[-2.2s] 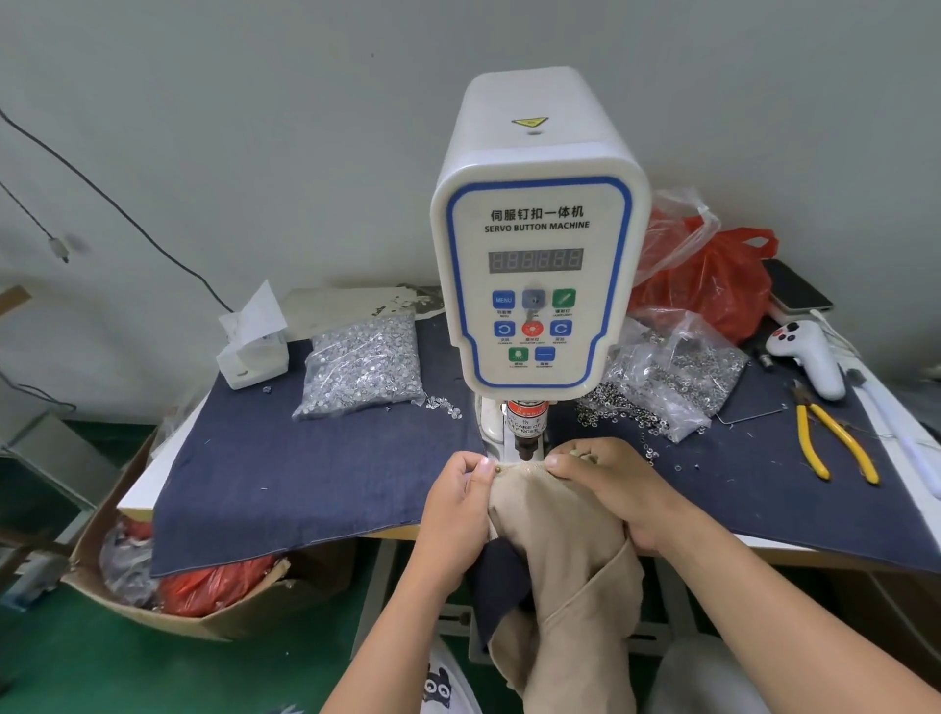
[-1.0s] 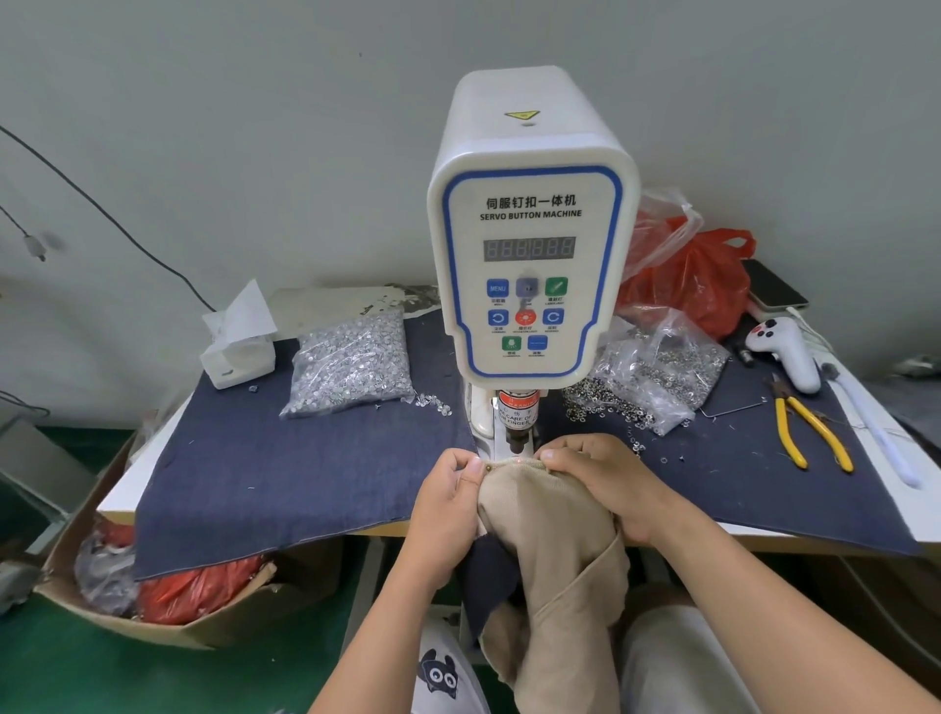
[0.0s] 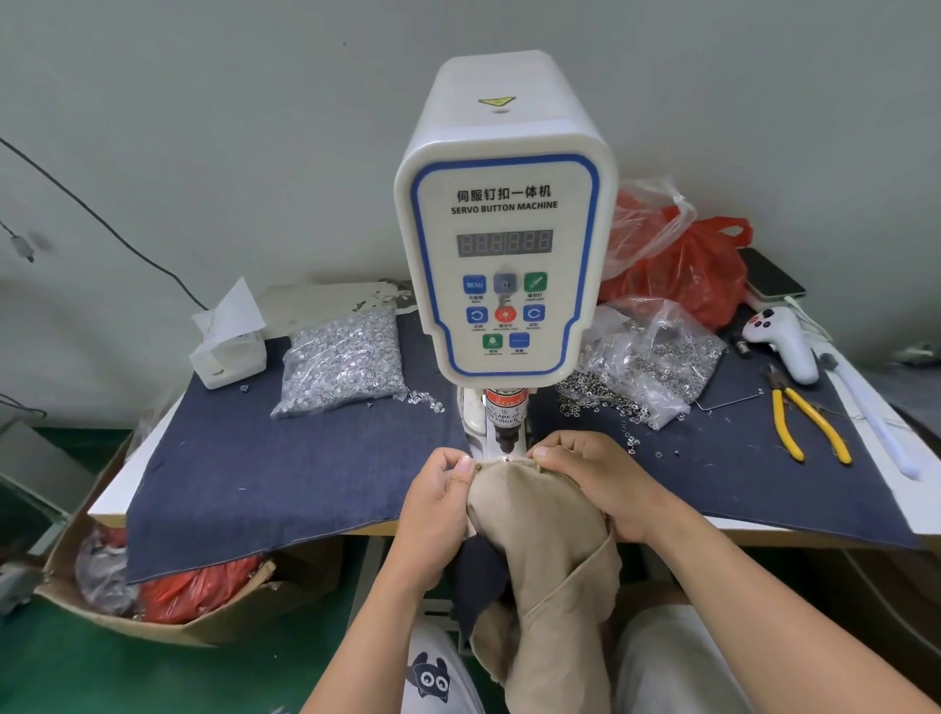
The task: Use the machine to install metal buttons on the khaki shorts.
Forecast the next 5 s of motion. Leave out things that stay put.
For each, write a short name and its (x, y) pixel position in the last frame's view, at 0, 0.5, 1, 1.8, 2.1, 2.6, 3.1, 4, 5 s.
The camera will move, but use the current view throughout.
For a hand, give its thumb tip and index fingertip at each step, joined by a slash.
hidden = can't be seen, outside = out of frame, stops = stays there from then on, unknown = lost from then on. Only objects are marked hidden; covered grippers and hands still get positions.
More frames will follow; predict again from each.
khaki shorts: (544, 581) (535, 608) (546, 624) (510, 615) (471, 611) (452, 578) (459, 580) (447, 589) (518, 606)
left hand: (464, 455)/(475, 473) (475, 489)/(473, 512) (509, 529)/(499, 554) (489, 515)/(485, 522) (450, 492)/(449, 506) (440, 401)/(430, 411) (426, 404)/(425, 409) (442, 428)/(450, 425) (508, 452)/(519, 450)
right hand: (532, 453)/(528, 468) (556, 494)/(525, 499) (549, 509)/(568, 536) (640, 401)/(638, 410) (656, 421)/(645, 426) (599, 424)/(592, 417) (545, 461)/(542, 459) (509, 451)/(504, 461) (584, 464)/(564, 478)

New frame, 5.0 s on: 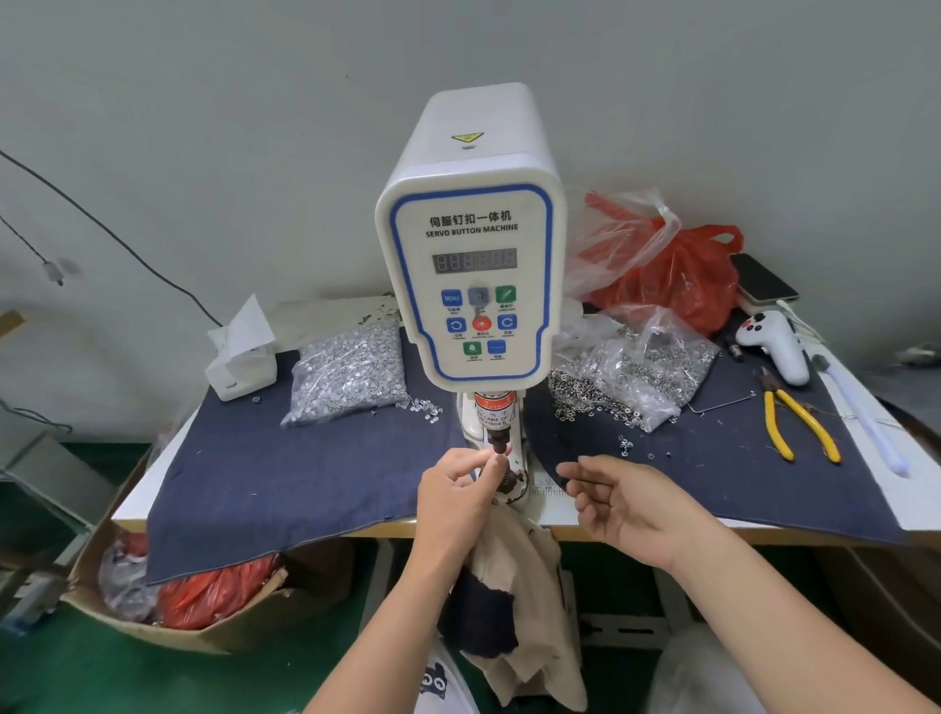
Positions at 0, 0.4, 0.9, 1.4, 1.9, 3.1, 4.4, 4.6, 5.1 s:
khaki shorts: (512, 601) (510, 602) (501, 603) (510, 619) (511, 618) (516, 567) stops
left hand: (502, 454)/(512, 451) (498, 454)/(507, 448) (497, 454)/(506, 452) (461, 456)/(484, 479) (508, 516)/(503, 511) (468, 461)/(477, 486) stops
right hand: (576, 464)/(556, 478) (576, 463)/(557, 478) (566, 457)/(545, 474) (505, 525)/(505, 524) (518, 514)/(537, 540) (532, 454)/(542, 477) (533, 455)/(556, 479) stops

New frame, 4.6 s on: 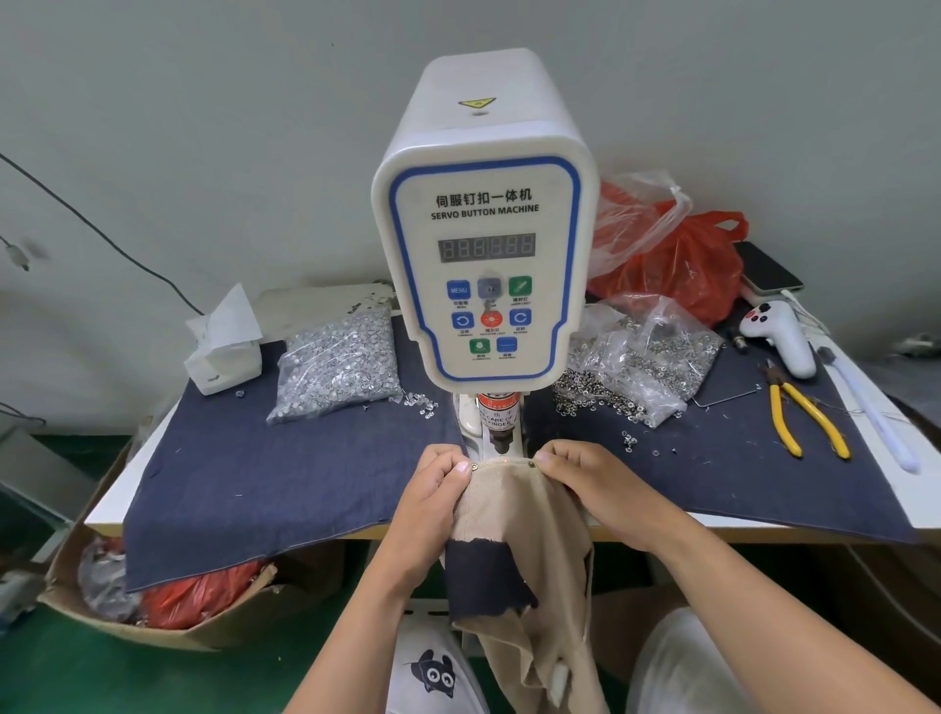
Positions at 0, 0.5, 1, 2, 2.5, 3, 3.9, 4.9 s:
khaki shorts: (522, 577) (521, 575) (517, 605) (442, 646) (512, 645) (531, 582) (530, 648) (440, 559)
left hand: (464, 461)/(476, 485) (465, 463)/(475, 487) (478, 494)/(485, 513) (359, 490)/(356, 498) (491, 564)/(498, 571) (423, 500)/(455, 495) (497, 563)/(485, 572) (420, 407)/(421, 405)
right hand: (535, 454)/(561, 480) (534, 455)/(561, 484) (528, 484)/(556, 511) (516, 608)/(519, 585) (517, 540)/(520, 502) (560, 502)/(543, 496) (576, 557)/(569, 554) (648, 405)/(634, 403)

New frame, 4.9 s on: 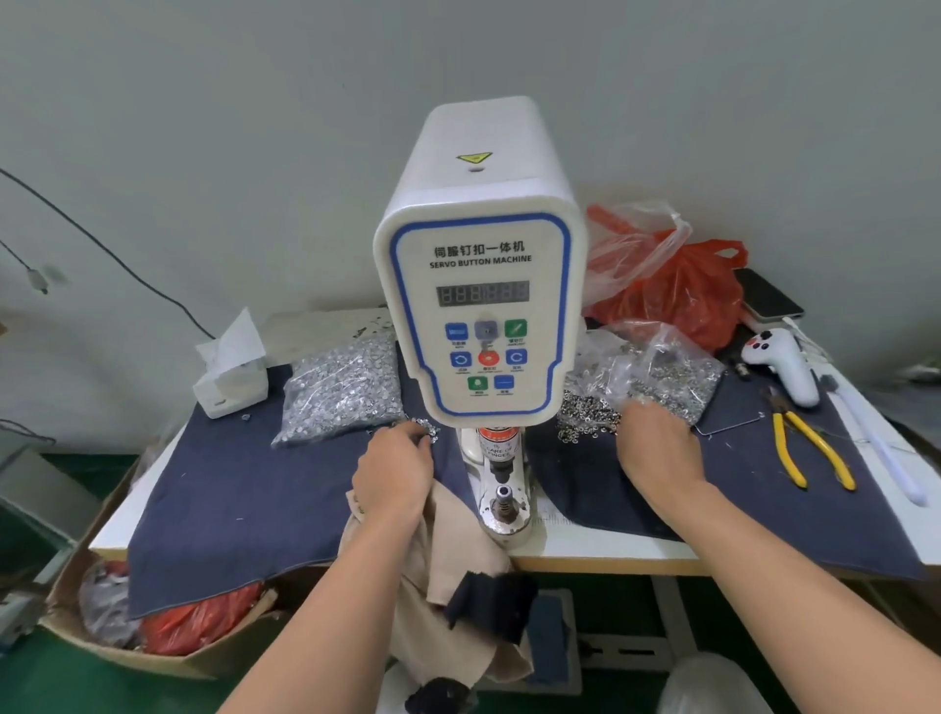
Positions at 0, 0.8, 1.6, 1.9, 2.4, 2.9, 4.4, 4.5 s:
khaki shorts: (441, 589) (461, 606) (467, 626) (468, 630) (472, 631) (485, 634) (523, 674) (524, 672)
left hand: (422, 433)/(424, 431) (440, 468)/(452, 472) (457, 482)/(466, 484) (473, 481)/(479, 488) (480, 483)/(484, 488) (497, 484)/(501, 489) (479, 485)/(483, 511) (467, 485)/(480, 527)
right hand: (650, 434)/(636, 431) (515, 467)/(523, 478) (573, 447)/(570, 446) (514, 477)/(518, 485) (504, 481)/(503, 496) (538, 468)/(519, 483) (489, 586)/(501, 567) (498, 576)/(500, 567)

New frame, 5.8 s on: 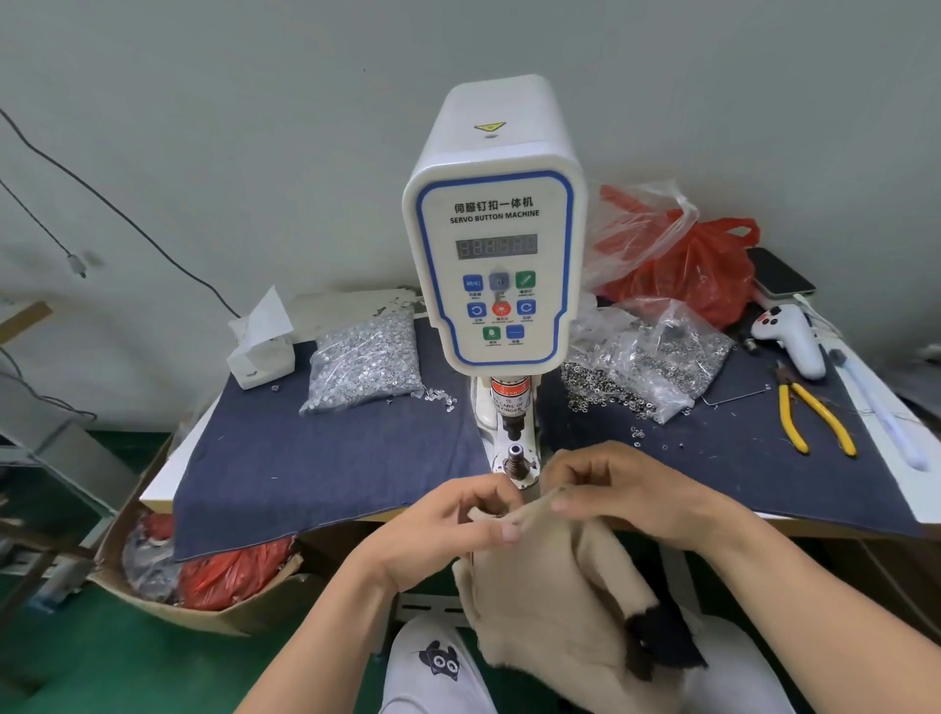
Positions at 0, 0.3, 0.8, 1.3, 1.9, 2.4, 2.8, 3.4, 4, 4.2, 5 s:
khaki shorts: (562, 604) (557, 582) (550, 546) (551, 548) (549, 548) (547, 547) (555, 571) (548, 599) (463, 561) (461, 555) (466, 529)
left hand: (525, 525)/(514, 526) (501, 468)/(500, 490) (477, 446)/(499, 450) (477, 449)/(496, 451) (476, 449)/(497, 451) (477, 447)/(499, 450) (480, 483)/(497, 499) (504, 506)/(479, 512) (414, 408)/(416, 414) (442, 402)/(440, 400) (443, 401)/(448, 399)
right hand: (545, 508)/(572, 513) (542, 464)/(558, 487) (548, 444)/(547, 461) (548, 443)/(545, 461) (548, 444)/(545, 461) (547, 444)/(546, 461) (534, 467)/(534, 485) (528, 493)/(522, 501) (575, 406)/(598, 421) (590, 401)/(591, 410) (591, 397)/(590, 406)

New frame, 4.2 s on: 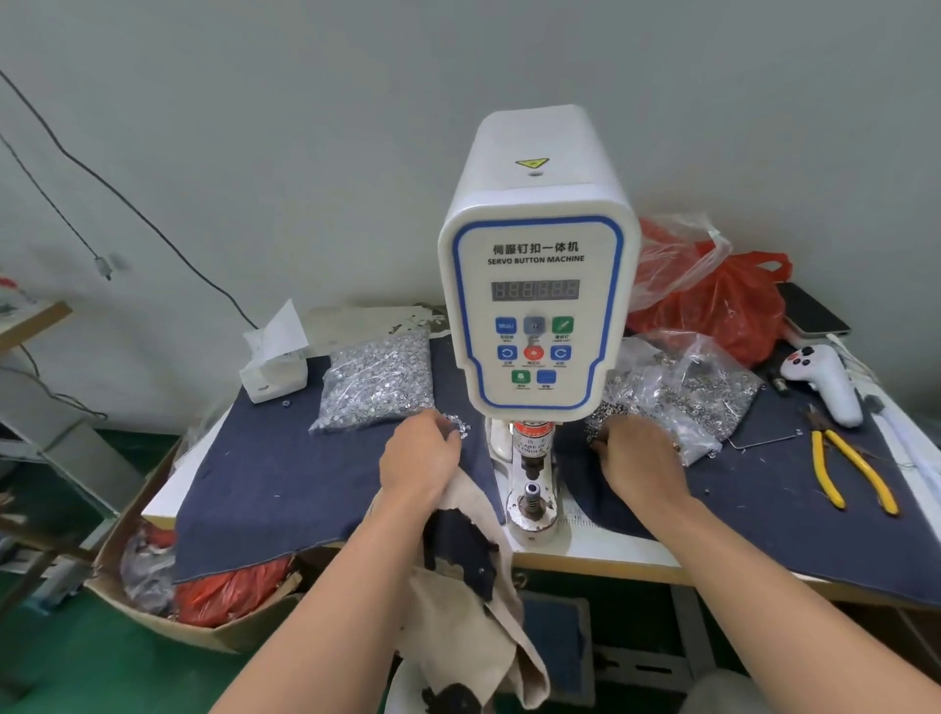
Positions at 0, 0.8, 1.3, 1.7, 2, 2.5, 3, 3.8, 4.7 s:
khaki shorts: (468, 596) (475, 569) (482, 585) (484, 610) (494, 623) (507, 634) (527, 630) (526, 628) (565, 689)
left hand: (455, 430)/(453, 428) (456, 430)/(461, 428) (463, 452)/(470, 452) (480, 473)/(486, 476) (501, 480)/(506, 488) (510, 479)/(514, 484) (528, 482)/(530, 486) (530, 482)/(530, 479) (513, 565)/(519, 575)
right hand: (609, 438)/(610, 448) (611, 434)/(608, 444) (610, 442)/(599, 451) (557, 486)/(552, 481) (531, 489)/(531, 494) (538, 490)/(530, 494) (597, 487)/(574, 484) (603, 504)/(581, 504) (542, 612)/(558, 588)

